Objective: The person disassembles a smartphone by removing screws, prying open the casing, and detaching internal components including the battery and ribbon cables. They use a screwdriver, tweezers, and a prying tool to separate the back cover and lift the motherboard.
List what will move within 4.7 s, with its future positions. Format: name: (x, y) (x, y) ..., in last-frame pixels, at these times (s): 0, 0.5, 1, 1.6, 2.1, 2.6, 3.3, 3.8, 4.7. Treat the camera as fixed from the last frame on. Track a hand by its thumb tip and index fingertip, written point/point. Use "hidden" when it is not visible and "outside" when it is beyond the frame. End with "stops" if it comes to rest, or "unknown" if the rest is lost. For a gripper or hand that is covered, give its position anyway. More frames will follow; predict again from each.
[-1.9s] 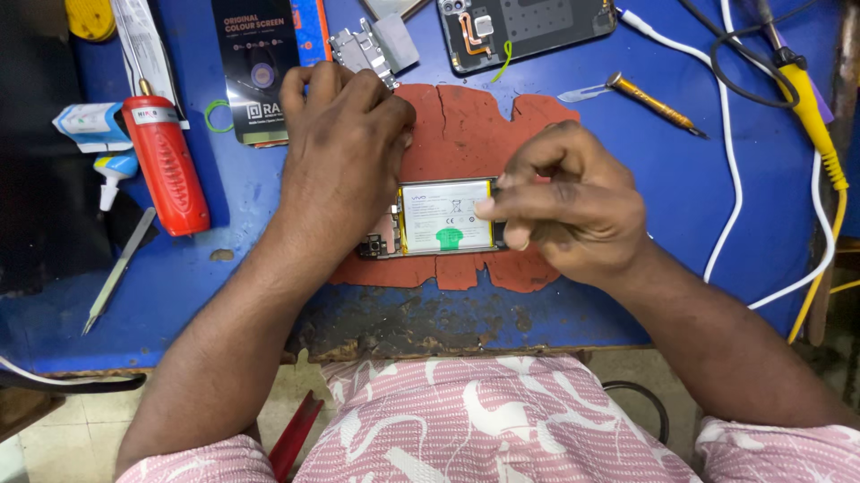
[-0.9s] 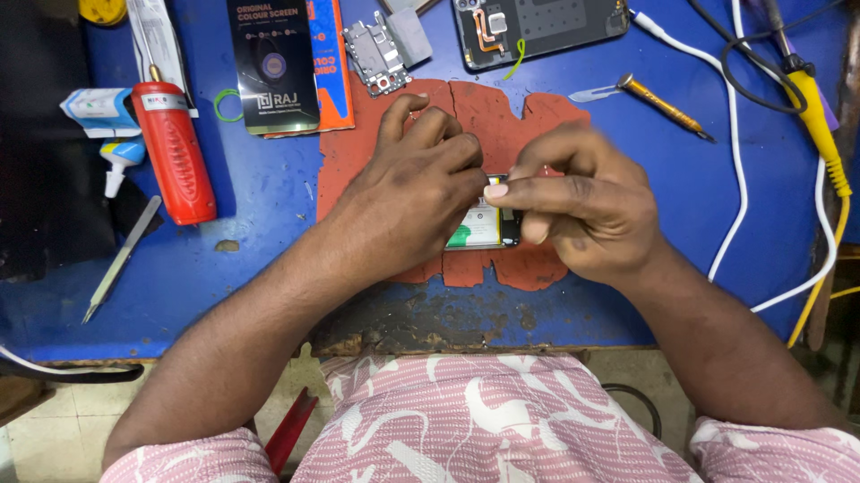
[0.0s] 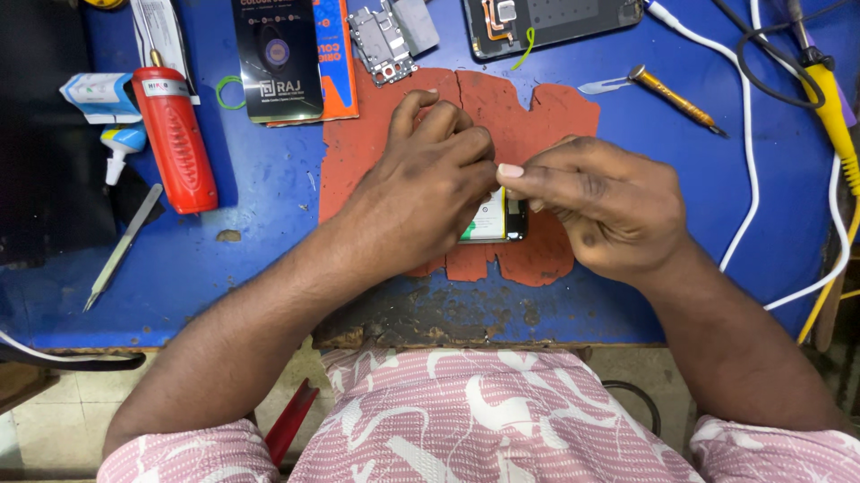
purple precision screwdriver: hidden (572, 172) (560, 176) hidden hidden hidden (536, 190) (537, 188) hidden
left hand: (479, 194)/(489, 181) (472, 167)/(474, 159) (420, 122)/(417, 118) (424, 115)/(421, 105) (488, 203)/(492, 189) (479, 200)/(483, 190) (480, 203)/(484, 195) (483, 206)/(489, 185) (482, 202)/(487, 184)
right hand: (555, 188)/(509, 171) (569, 159)/(570, 131) (549, 165)/(540, 140) (539, 196)/(536, 182) (547, 184)/(525, 190) (566, 167)/(536, 169) (582, 182)/(546, 161) (550, 178)/(536, 155) (557, 183)/(530, 174)

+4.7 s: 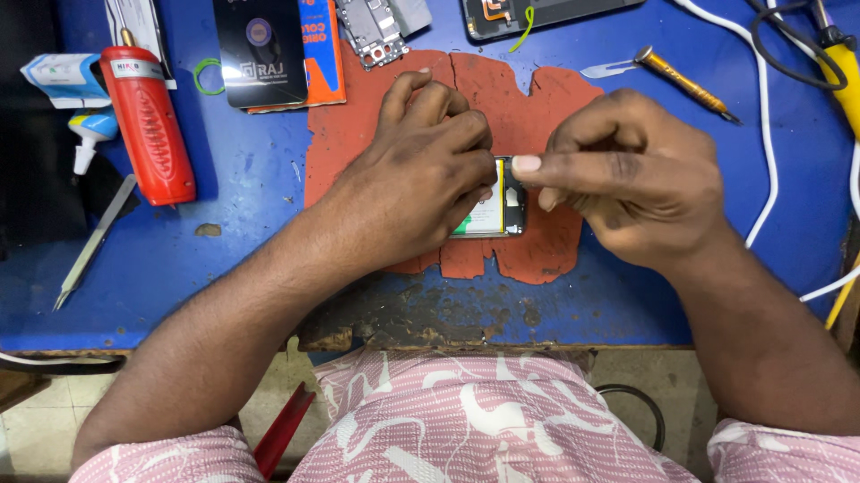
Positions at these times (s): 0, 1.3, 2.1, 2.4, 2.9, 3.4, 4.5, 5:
left hand: (481, 195)/(487, 177) (421, 101)/(418, 95) (479, 192)/(494, 177) (484, 197)/(496, 178) (481, 197)/(495, 177) (481, 192)/(493, 177) (417, 107)/(443, 92) (417, 115)/(452, 93)
right hand: (557, 175)/(529, 164) (522, 226)/(522, 191) (573, 183)/(530, 186) (580, 194)/(529, 188) (560, 203)/(524, 191) (568, 183)/(535, 168) outside outside

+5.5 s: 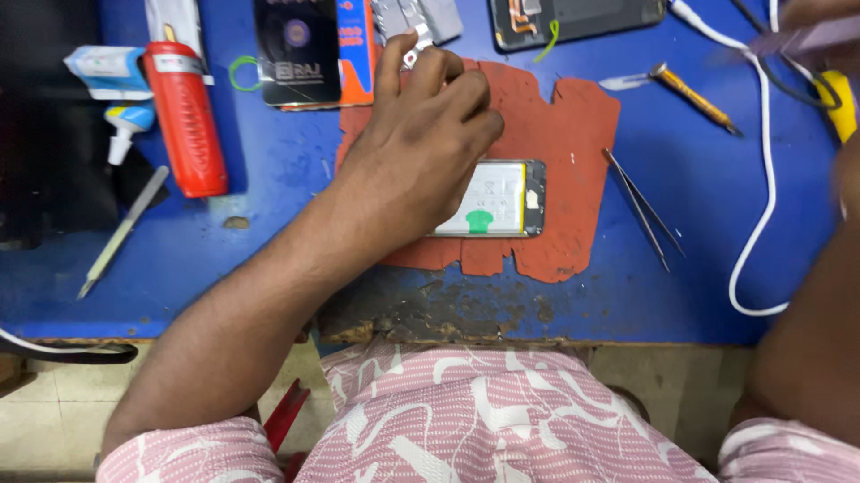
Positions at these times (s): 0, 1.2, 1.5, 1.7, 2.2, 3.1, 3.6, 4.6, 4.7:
purple precision screwdriver: hidden (546, 234) (550, 223) (541, 232) hidden hidden (572, 221) (523, 226) (526, 230)
left hand: (469, 140)/(480, 135) (494, 199)/(503, 185) (490, 202)/(504, 184) (492, 205)/(504, 187) (488, 208)/(502, 188) (493, 207)/(505, 188) (493, 206)/(506, 188) (412, 108)/(421, 115) (416, 111)/(421, 118)

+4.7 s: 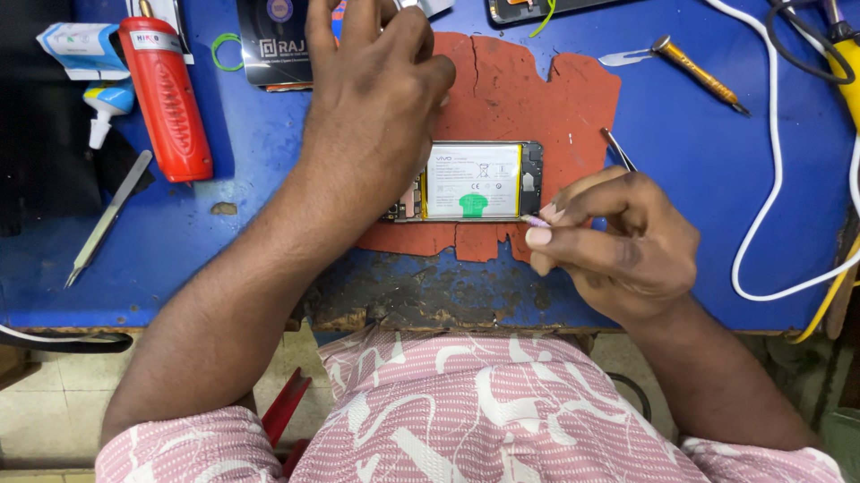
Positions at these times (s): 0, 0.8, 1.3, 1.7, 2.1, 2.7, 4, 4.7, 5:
purple precision screwdriver: (540, 223) hidden hidden hidden hidden hidden (674, 116) (718, 102) (718, 102)
long steel tweezers: (623, 156) (623, 156) (623, 156) (623, 156) (623, 156) (623, 156) (623, 156) (755, 152) (774, 100)
left hand: (422, 90)/(428, 97) (427, 88)/(433, 92) (454, 100)/(461, 99) (477, 144)/(477, 143) (492, 185)/(488, 176) (494, 186)/(491, 179) (421, 78)/(452, 68) (494, 229)/(503, 136) (491, 233)/(509, 139)
right hand: (520, 241)/(536, 232) (543, 232)/(525, 233) (528, 248)/(512, 240) (558, 223)/(526, 218) (559, 221)/(536, 210) (563, 220)/(537, 207) (652, 132)/(651, 84) (711, 129)/(730, 122) (664, 129)/(699, 78)

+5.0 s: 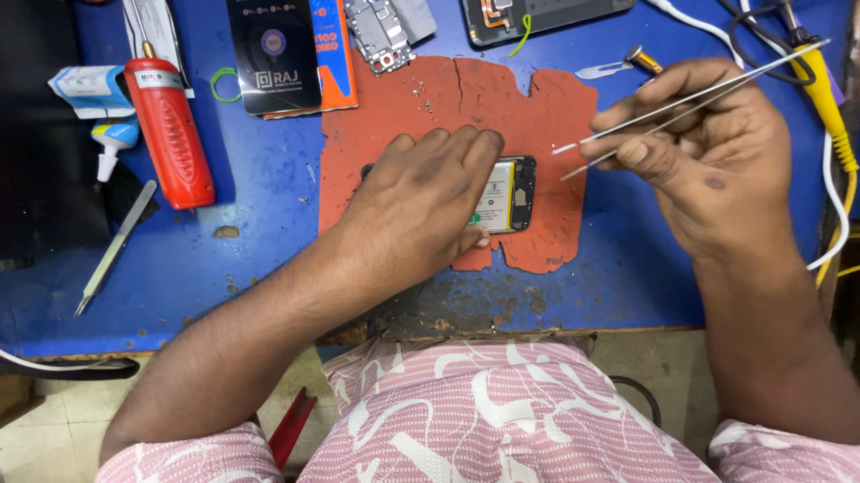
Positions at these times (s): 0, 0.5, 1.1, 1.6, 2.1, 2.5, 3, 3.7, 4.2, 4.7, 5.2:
long steel tweezers: (692, 105) (668, 123) (642, 157) (630, 189) (622, 85) (608, 87) (649, 85) (611, 140) (688, 92) (707, 87) (660, 110)
black phone speaker module: (524, 195) (524, 195) (524, 195) (524, 195) (524, 195) (543, 200) (540, 201) (534, 210) (599, 146) (614, 152) (614, 152)
left hand: (479, 242)/(489, 152) (479, 239)/(491, 156) (482, 242)/(494, 156) (481, 242)/(497, 160) (486, 245)/(510, 162) (487, 246)/(510, 162) (476, 214)/(540, 171) (476, 222)/(548, 168) (473, 242)/(526, 150) (477, 250)/(514, 154) (418, 127)/(429, 110)
right hand: (632, 136)/(660, 88) (605, 149)/(648, 120) (586, 167)/(616, 146) (575, 171)/(596, 155) (588, 122)/(597, 78) (590, 119)/(592, 73) (627, 117)/(644, 76) (592, 190)/(591, 169) (666, 126)/(668, 104) (693, 107)/(694, 108) (630, 129)/(646, 110)

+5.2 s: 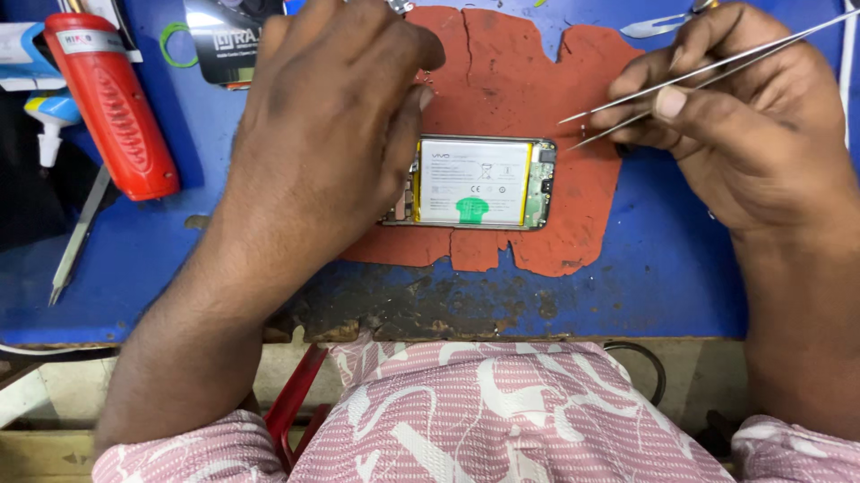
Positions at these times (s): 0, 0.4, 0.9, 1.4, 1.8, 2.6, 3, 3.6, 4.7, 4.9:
opened smartphone with white battery: (460, 181) (460, 181) (460, 181) (460, 181) (460, 181) (462, 176) (460, 175) (481, 179) (476, 163) (476, 160)
long steel tweezers: (705, 79) (681, 66) (656, 62) (676, 43) (658, 12) (743, 23) (707, 72) (621, 120) (513, 179) (488, 175)
thin black antenna cable: hidden (478, 136) (478, 136) (522, 70) (520, 38) stops
left hand: (410, 99)/(421, 79) (356, 68)/(369, 44) (360, 78)/(369, 45) (343, 65)/(369, 35) (359, 62)/(383, 27) (482, 236)/(502, 121) (436, 238)/(460, 118) (447, 244)/(456, 113) (419, 174)/(451, 117) (423, 190)/(455, 113)
right hand: (663, 95)/(684, 71) (635, 72)/(673, 65) (612, 62)/(652, 52) (725, 13)/(717, 35) (721, 1)/(694, 1) (792, 46)/(747, 53) (720, 48)/(683, 65) (589, 131)/(607, 138) (510, 201)/(517, 189) (498, 202)/(489, 181)

